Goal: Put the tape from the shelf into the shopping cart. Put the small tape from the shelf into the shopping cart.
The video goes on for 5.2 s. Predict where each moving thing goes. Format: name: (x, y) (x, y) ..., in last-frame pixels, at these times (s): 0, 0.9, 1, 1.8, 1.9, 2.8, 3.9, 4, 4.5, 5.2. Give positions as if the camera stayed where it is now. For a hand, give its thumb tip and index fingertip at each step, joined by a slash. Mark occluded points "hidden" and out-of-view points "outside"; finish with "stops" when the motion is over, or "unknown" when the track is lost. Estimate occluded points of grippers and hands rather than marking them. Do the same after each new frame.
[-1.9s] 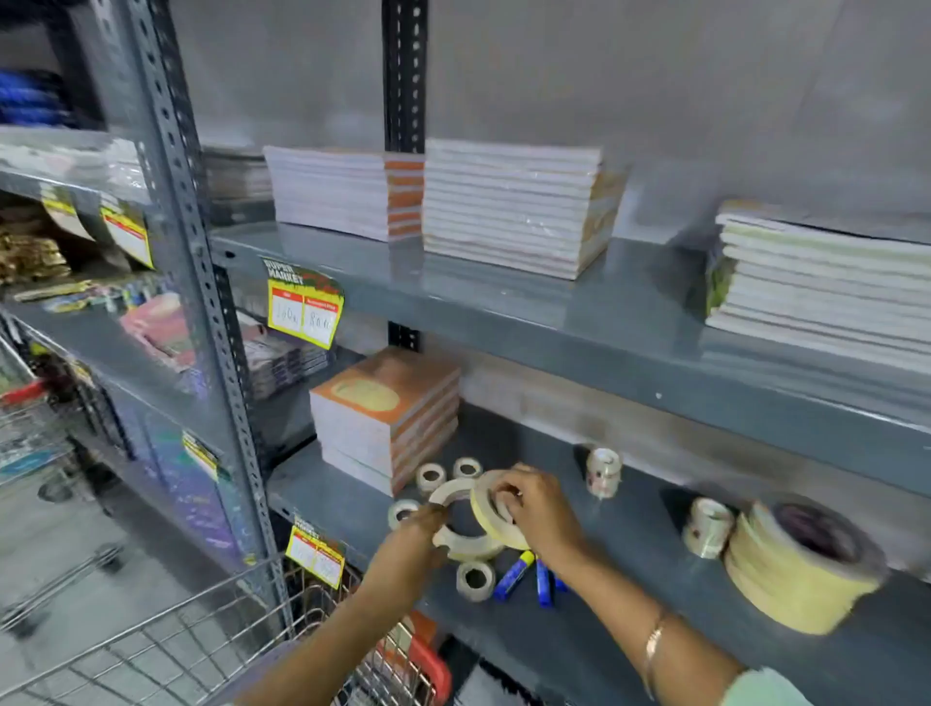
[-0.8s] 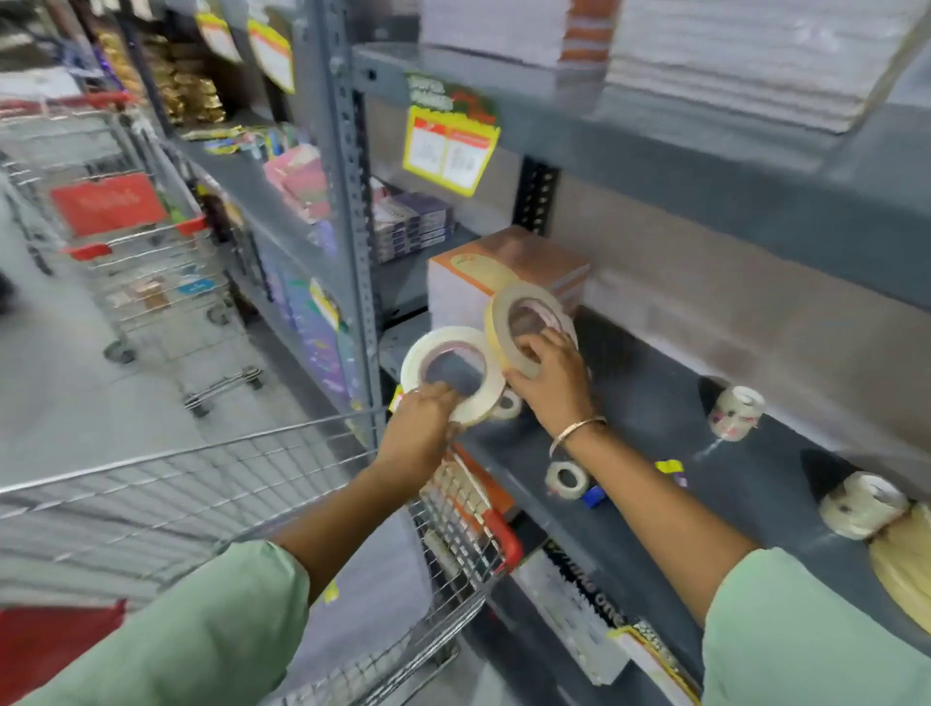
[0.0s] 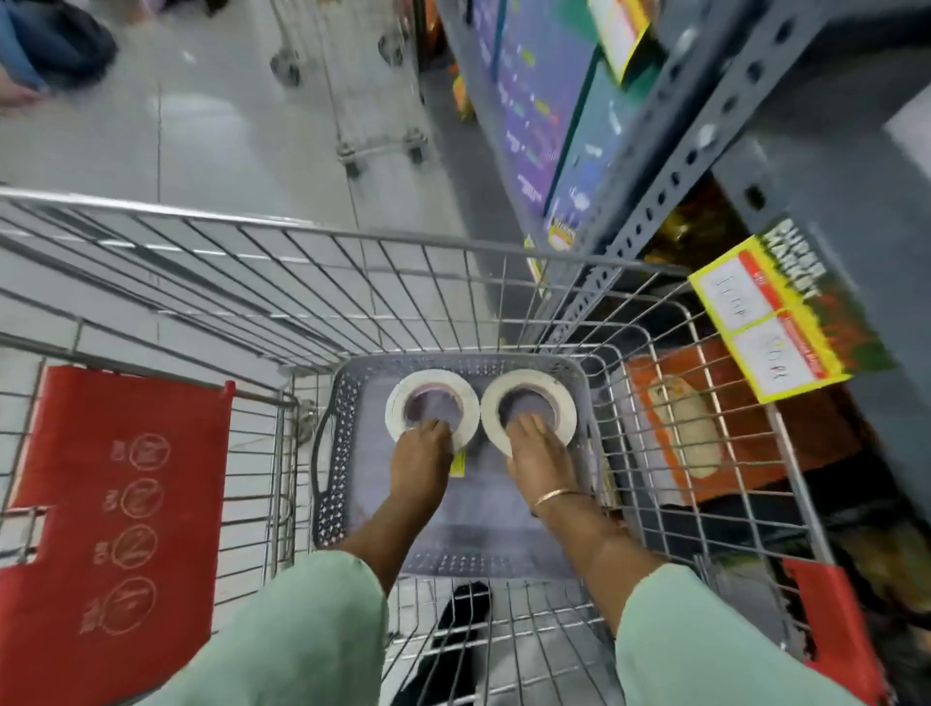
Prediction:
small white tape roll: outside outside outside outside outside outside outside (799, 295) hidden hidden
left hand: (433, 474)/(436, 470) (629, 412)/(601, 367) (801, 425)/(751, 362) outside outside outside (702, 350)/(742, 239) (554, 363)/(582, 269) (459, 505)/(466, 468) (491, 528)/(482, 481)
right hand: (518, 497)/(513, 464) (758, 343)/(724, 328) outside outside outside outside outside (789, 333)/(747, 267) (539, 494)/(533, 459) (527, 514)/(531, 468)

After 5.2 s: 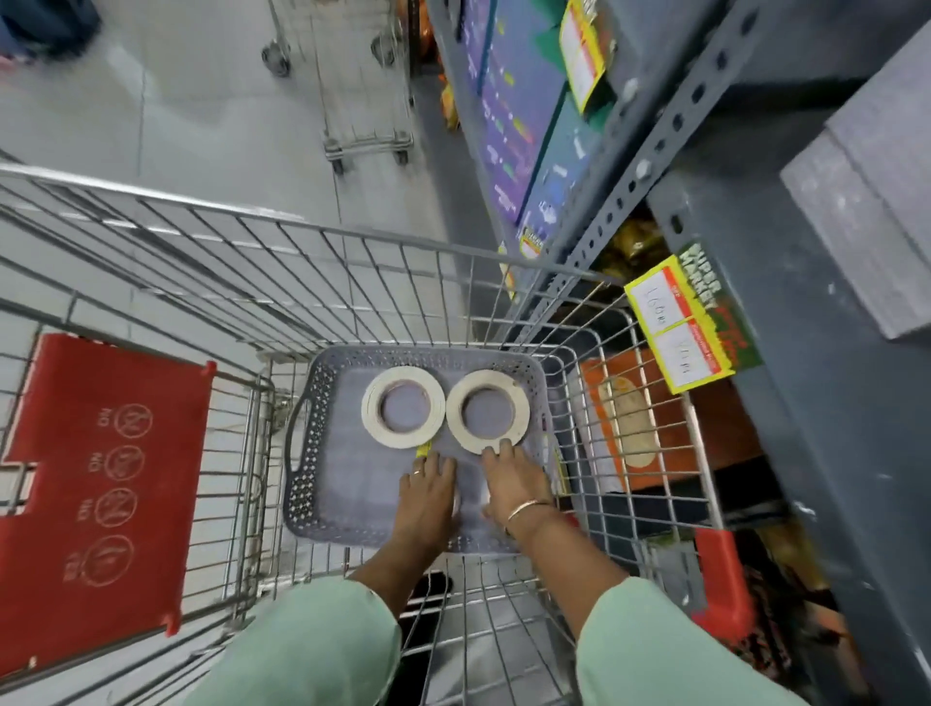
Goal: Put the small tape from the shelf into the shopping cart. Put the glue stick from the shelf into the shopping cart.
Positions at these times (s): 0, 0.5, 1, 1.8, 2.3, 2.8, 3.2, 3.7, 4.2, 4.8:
blue glue stick with yellow cap: hidden hidden outside (733, 364) (321, 484) (346, 487) (326, 477) stops
blue glue stick with yellow cap: hidden hidden outside (822, 394) (380, 483) (377, 497) (340, 485) stops
blue glue stick with yellow cap: outside outside outside outside outside outside outside outside outside (901, 376)
left hand: (453, 505)/(447, 462) outside/(902, 410) outside (725, 420)/(705, 453) (325, 469)/(312, 451) (329, 467)/(324, 458) (406, 315)/(390, 351) outside outside (804, 420)/(775, 415)
right hand: (486, 492)/(492, 452) outside outside (821, 419)/(850, 386) (374, 467)/(382, 464) (391, 468)/(395, 464) (464, 404)/(473, 403) outside outside outside

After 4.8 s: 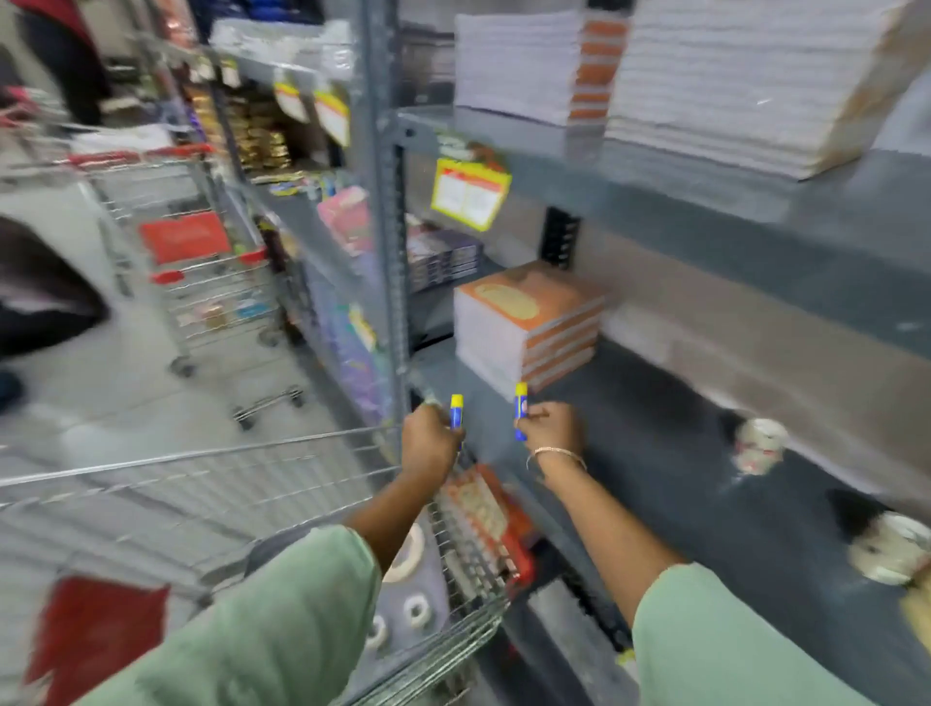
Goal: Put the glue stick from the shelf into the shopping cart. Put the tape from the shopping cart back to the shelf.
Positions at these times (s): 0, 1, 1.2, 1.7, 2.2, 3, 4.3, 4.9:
large white masking tape roll: (322, 564) (322, 564) (322, 564) (323, 568) (300, 543) (540, 417) (726, 575) (840, 524)
large cream masking tape roll: (404, 550) (404, 550) (404, 550) (393, 547) (386, 514) (677, 443) (796, 559) (870, 514)
blue glue stick with yellow cap: (457, 413) (298, 662) (295, 665) (287, 673) stops
blue glue stick with yellow cap: (521, 410) (318, 663) (312, 665) (299, 670) stops
left hand: (448, 441)/(442, 444) (292, 650)/(284, 650) (302, 637)/(297, 626) (330, 607)/(332, 598) (308, 575)/(317, 564) (541, 472)/(553, 442) (682, 525)/(681, 484) (680, 524)/(681, 481)
right hand: (508, 430)/(507, 433) (324, 643)/(327, 651) (343, 600)/(338, 606) (393, 577)/(391, 574) (390, 538)/(384, 530) (668, 542)/(669, 515) (739, 565)/(760, 548) (808, 543)/(837, 529)

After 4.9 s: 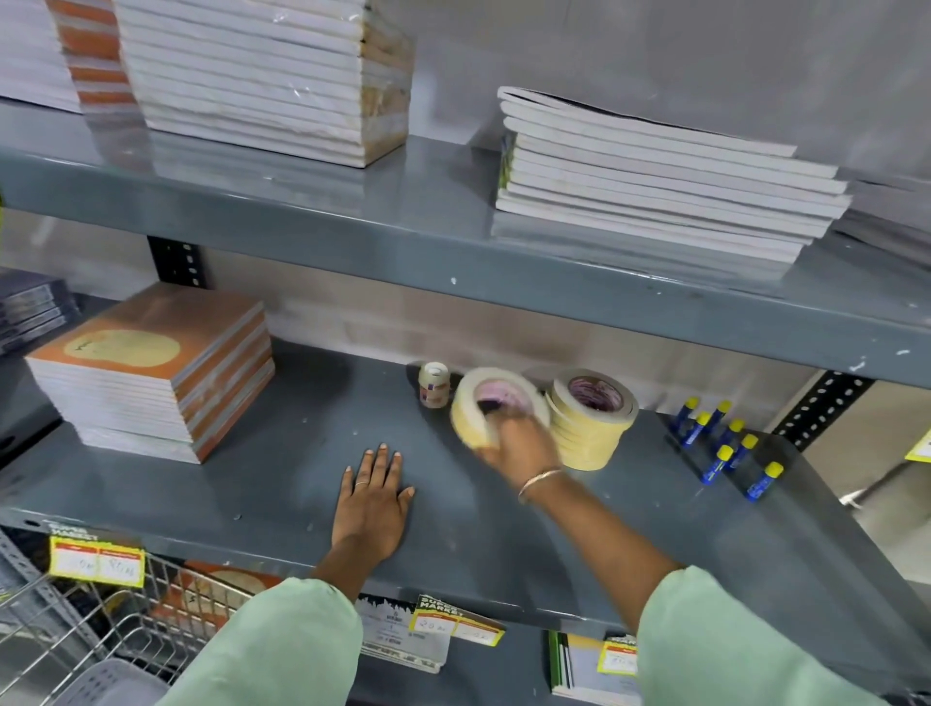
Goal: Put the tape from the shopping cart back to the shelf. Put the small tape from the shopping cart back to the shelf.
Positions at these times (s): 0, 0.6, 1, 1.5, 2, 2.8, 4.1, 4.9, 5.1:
large white masking tape roll: (492, 418) (593, 400) (588, 403) hidden hidden hidden hidden hidden hidden
large cream masking tape roll: (502, 402) (603, 383) (603, 386) hidden hidden hidden hidden hidden hidden
small white tape roll: outside outside outside outside outside hidden (421, 472) stops
small white tape roll: outside outside outside outside hidden hidden (452, 466) (426, 363) (426, 364)
left hand: (408, 480)/(395, 445) (408, 479)/(395, 444) (412, 476)/(392, 445) (58, 608)/(35, 601) outside outside (422, 459)/(392, 418) (378, 457)/(357, 423) (379, 457)/(357, 423)
right hand: (483, 441)/(493, 421) (575, 410)/(589, 377) (544, 367)/(568, 340) (133, 469)/(137, 467) outside outside (452, 474)/(442, 442) (434, 369)/(422, 345) (432, 373)/(423, 345)

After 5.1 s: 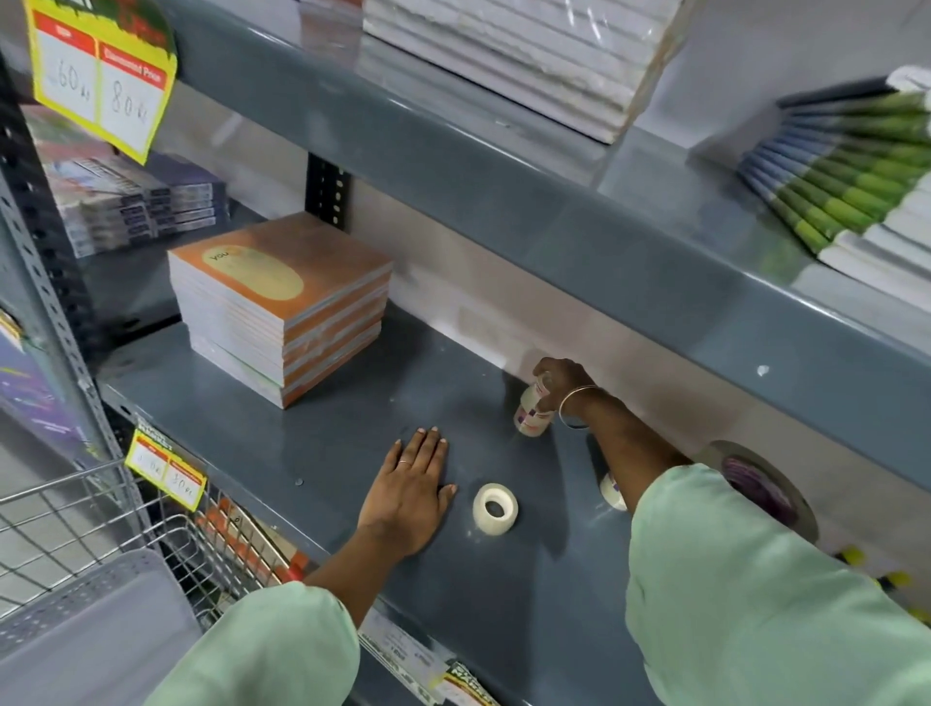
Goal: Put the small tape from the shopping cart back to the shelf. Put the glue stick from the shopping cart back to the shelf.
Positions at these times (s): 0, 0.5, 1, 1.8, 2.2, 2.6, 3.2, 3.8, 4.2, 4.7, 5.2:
small white tape roll: (495, 508) (495, 508) (586, 451) (641, 465) (655, 469) stops
blue glue stick with yellow cap: outside outside outside outside outside outside outside outside outside (495, 434) (813, 668)
blue glue stick with yellow cap: outside outside outside outside outside outside outside outside (59, 563) (592, 439) outside
left hand: (456, 473)/(445, 425) (453, 473)/(444, 426) (455, 472)/(444, 427) (454, 473)/(444, 427) (430, 469)/(421, 433) outside outside outside (19, 618)/(8, 631) (493, 441)/(487, 438) (802, 680)/(799, 674)
right hand: (542, 400)/(541, 364) (468, 471)/(475, 446) (587, 470)/(582, 433) (631, 480)/(631, 441) (582, 419)/(587, 377) (97, 370)/(111, 379) outside outside (81, 536)/(90, 527) (581, 430)/(585, 414) outside

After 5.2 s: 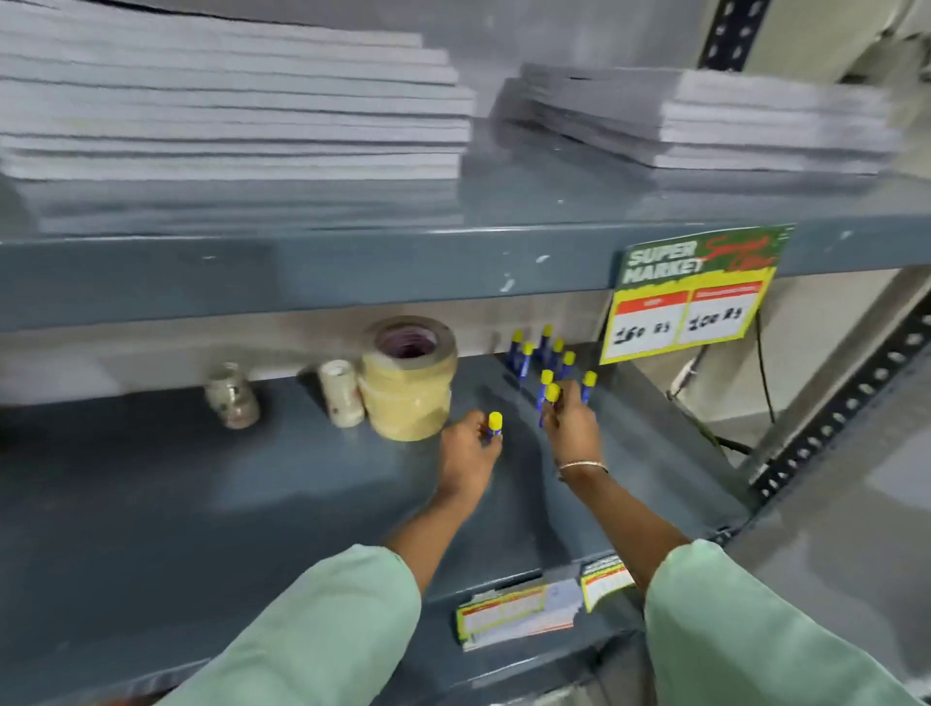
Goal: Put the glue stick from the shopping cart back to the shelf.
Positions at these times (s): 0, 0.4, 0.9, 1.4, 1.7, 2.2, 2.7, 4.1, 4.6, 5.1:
blue glue stick with yellow cap: hidden hidden hidden hidden hidden hidden outside outside (104, 549) (565, 466)
blue glue stick with yellow cap: hidden hidden hidden hidden hidden outside outside outside (213, 474) (640, 433)
blue glue stick with yellow cap: (493, 428) (553, 421) (555, 426) stops
blue glue stick with yellow cap: (550, 405) (606, 407) (611, 415) stops
left hand: (498, 439)/(495, 437) (555, 428)/(550, 433) (556, 446)/(550, 433) (515, 403)/(484, 397) (278, 427)/(260, 431) outside outside outside (137, 563)/(132, 554) (564, 472)/(562, 475)
right hand: (559, 403)/(556, 401) (606, 420)/(608, 415) (605, 425)/(614, 419) (559, 356)/(582, 342) (320, 365)/(338, 323) outside outside outside (250, 481)/(257, 472) (637, 442)/(633, 437)

